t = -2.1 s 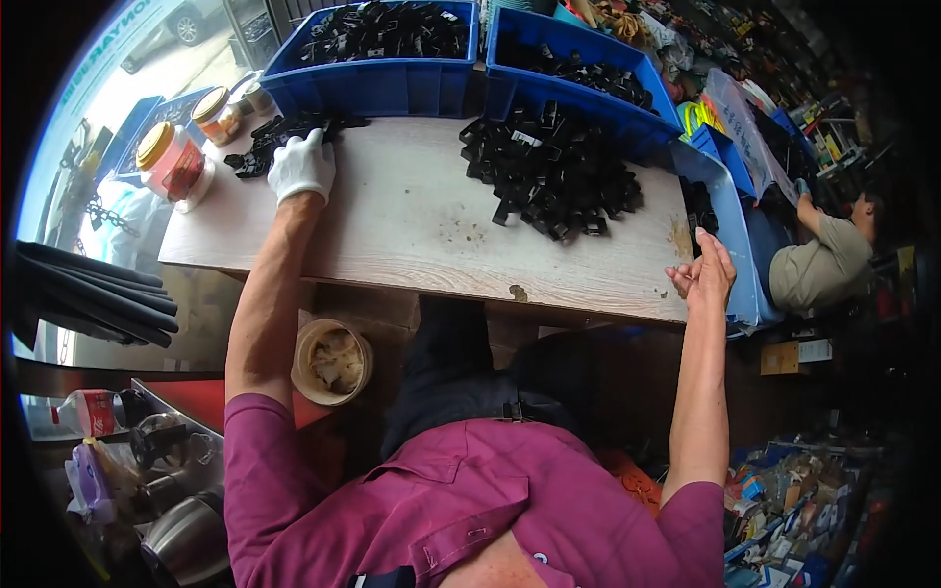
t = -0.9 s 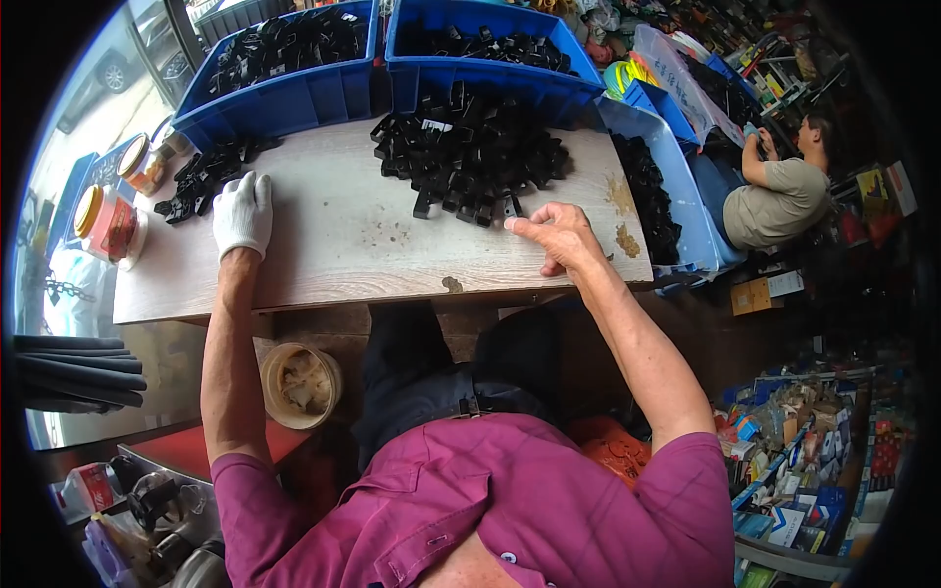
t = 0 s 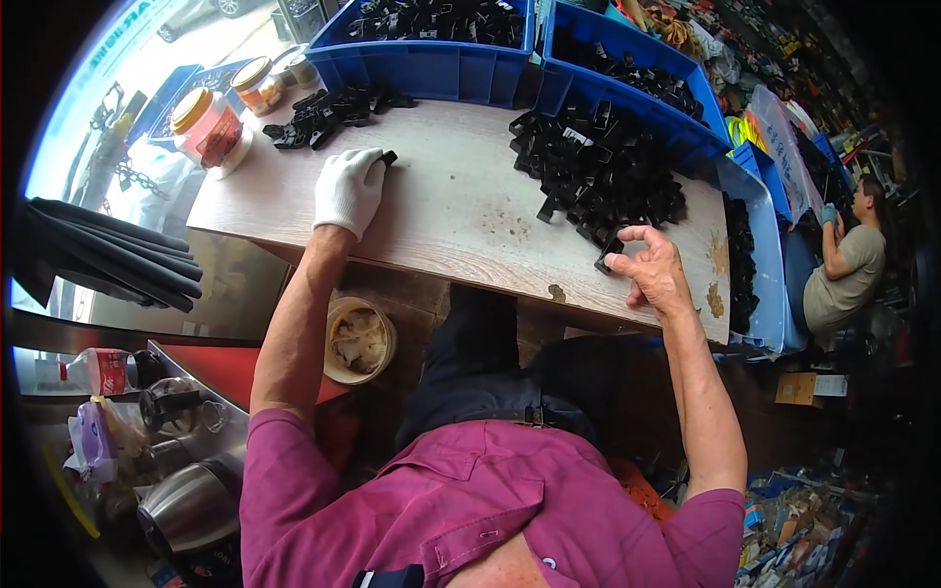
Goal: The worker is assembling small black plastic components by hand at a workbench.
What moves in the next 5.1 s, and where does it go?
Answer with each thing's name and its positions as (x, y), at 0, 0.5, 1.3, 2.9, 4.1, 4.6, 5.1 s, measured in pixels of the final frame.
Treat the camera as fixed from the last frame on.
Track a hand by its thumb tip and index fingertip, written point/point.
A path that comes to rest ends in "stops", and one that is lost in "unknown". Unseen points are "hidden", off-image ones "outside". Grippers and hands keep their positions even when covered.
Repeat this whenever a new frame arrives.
small black plastic insert: (388, 157) (393, 156) (550, 230) hidden hidden hidden hidden
black plastic clip housing: (609, 256) (610, 255) (590, 256) (694, 234) hidden hidden hidden
small black plastic insert: hidden hidden hidden hidden (435, 151) (565, 228) (580, 238)
black plastic clip housing: hidden hidden hidden hidden (608, 233) (581, 249) (587, 244)
left hand: (380, 162)/(382, 152) (383, 167)/(388, 147) (533, 238)/(545, 215) (360, 132)/(369, 113) (430, 159)/(435, 142) (557, 243)/(561, 214) (568, 248)/(577, 228)
right hand: (612, 258)/(620, 233) (617, 267)/(618, 234) (597, 268)/(602, 256) (695, 241)/(695, 244) (601, 241)/(616, 238) (591, 232)/(601, 259) (583, 261)/(588, 235)

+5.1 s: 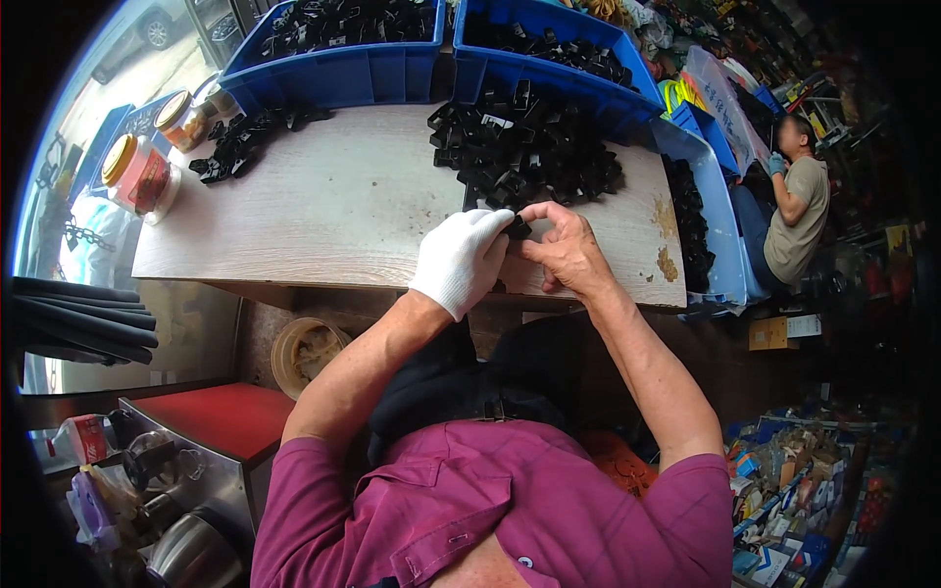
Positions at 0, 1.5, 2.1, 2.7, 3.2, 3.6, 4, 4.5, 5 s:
small black plastic insert: hidden hidden hidden (348, 147) (363, 154) (400, 172) (444, 195) (507, 231) hidden
black plastic clip housing: hidden hidden hidden hidden (568, 204) (554, 203) (560, 218) (530, 238) (541, 242)
left hand: (500, 237)/(507, 215) (440, 189)/(459, 163) (335, 132)/(341, 122) (327, 133)/(344, 118) (355, 155)/(357, 151) (348, 165)/(346, 154) (329, 187)/(343, 162) (489, 238)/(505, 215) (514, 251)/(537, 229)
right hand: (519, 247)/(521, 220) (525, 251)/(531, 239) (664, 210)/(668, 212) (568, 208)/(576, 190) (564, 214)/(573, 197) (559, 216)/(568, 205) (564, 226)/(573, 223) (536, 252)/(542, 238) (544, 252)/(537, 234)

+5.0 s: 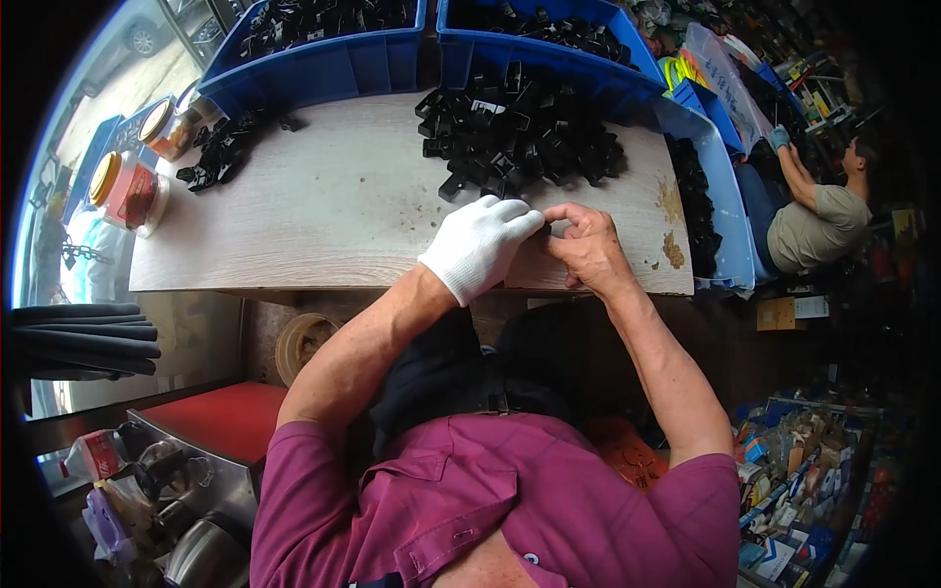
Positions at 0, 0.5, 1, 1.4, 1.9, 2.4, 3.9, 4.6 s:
black plastic clip housing: (543, 232) (550, 234) (552, 235) (550, 235) (579, 214) hidden hidden hidden
small black plastic insert: (291, 122) (291, 122) (291, 122) (291, 122) (291, 122) (291, 122) (309, 131) (403, 171)
left hand: (514, 242)/(537, 219) (520, 238)/(542, 217) (525, 245)/(542, 230) (520, 246)/(537, 225) (493, 191)/(500, 148) (433, 154)/(446, 129) (296, 128)/(301, 117) (394, 181)/(394, 154)
right hand: (546, 242)/(539, 223) (548, 240)/(543, 221) (548, 243)/(540, 223) (542, 243)/(541, 226) (583, 224)/(589, 220) (700, 203)/(699, 208) (524, 212)/(530, 223) (512, 228)/(511, 197)

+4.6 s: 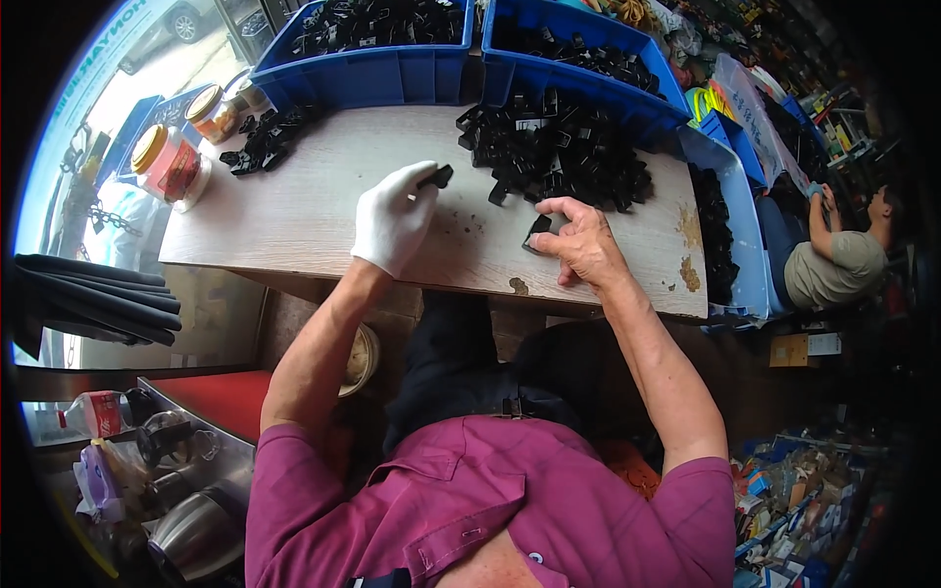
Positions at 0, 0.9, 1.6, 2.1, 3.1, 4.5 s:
black plastic clip housing: (538, 232) (540, 231) (559, 233) (552, 239) hidden hidden
left hand: (427, 187)/(429, 161) (522, 240)/(538, 221) (528, 257)/(550, 228) (520, 261)/(546, 234) (482, 216)/(490, 197) (310, 152)/(308, 152)
right hand: (536, 240)/(537, 211) (539, 246)/(536, 227) (547, 248)/(540, 231) (545, 250)/(537, 231) (725, 213)/(722, 217) (634, 217)/(634, 222)

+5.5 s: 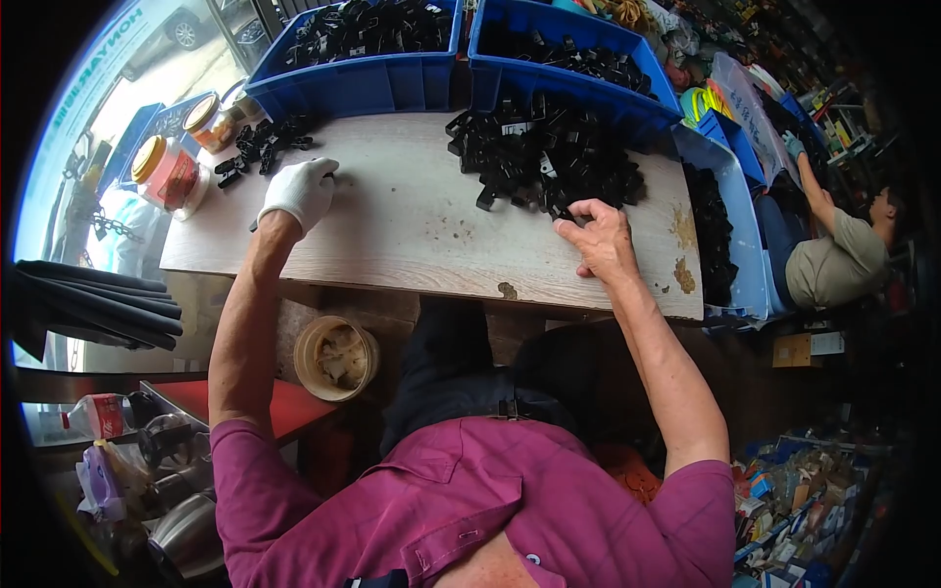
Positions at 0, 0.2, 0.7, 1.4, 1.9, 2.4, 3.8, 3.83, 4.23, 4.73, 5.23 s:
black plastic clip housing: (568, 218) (555, 219) (536, 237) (546, 234) (535, 239) (553, 234) (545, 238) (544, 239) (542, 238) (532, 242) (545, 245)
small black plastic insert: (254, 225) (254, 225) (254, 225) (254, 225) (254, 225) (254, 225) (334, 182) (334, 182) (309, 181) (414, 214) hidden
left hand: (324, 177)/(332, 165) (327, 174)/(329, 156) (519, 238)/(531, 210) (529, 228)/(548, 215) (519, 216)/(533, 200) (341, 189)/(346, 160) (337, 183)/(341, 178) (338, 182)/(341, 177) (310, 172)/(309, 168) (415, 225)/(414, 203) (522, 248)/(542, 229)
right hand: (557, 226)/(567, 214) (561, 228)/(569, 222) (550, 241)/(558, 241) (549, 240)/(551, 241) (546, 243)/(548, 238) (553, 241)/(565, 236) (544, 250)/(555, 241) (544, 251)/(554, 241) (541, 251)/(550, 241) (532, 257)/(540, 243) (542, 257)/(538, 239)

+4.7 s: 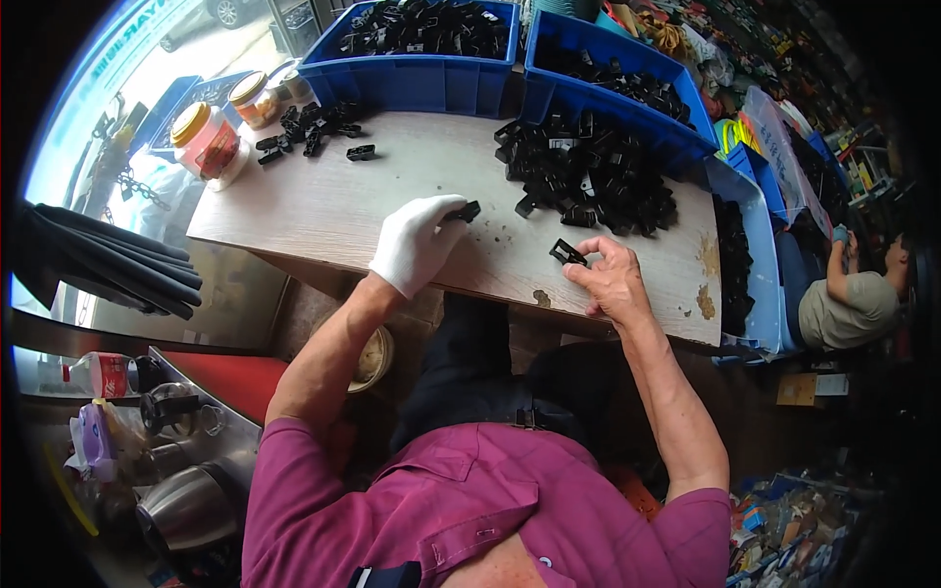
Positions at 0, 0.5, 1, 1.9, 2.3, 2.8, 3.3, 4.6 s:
black plastic clip housing: (568, 254) (580, 258) (581, 262) (581, 264) (583, 262) (583, 259) (575, 258) (573, 219)
left hand: (458, 224)/(460, 202) (558, 259)/(580, 242) (560, 262)/(581, 250) (558, 275)/(575, 259) (556, 272)/(574, 256) (555, 270)/(575, 252) (552, 273)/(567, 254) (554, 223)/(560, 209)
right hand: (568, 268)/(576, 255) (577, 269)/(574, 252) (576, 275)/(574, 256) (572, 275)/(569, 255) (572, 271)/(571, 252) (573, 269)/(570, 250) (570, 271)/(567, 249) (580, 234)/(587, 212)

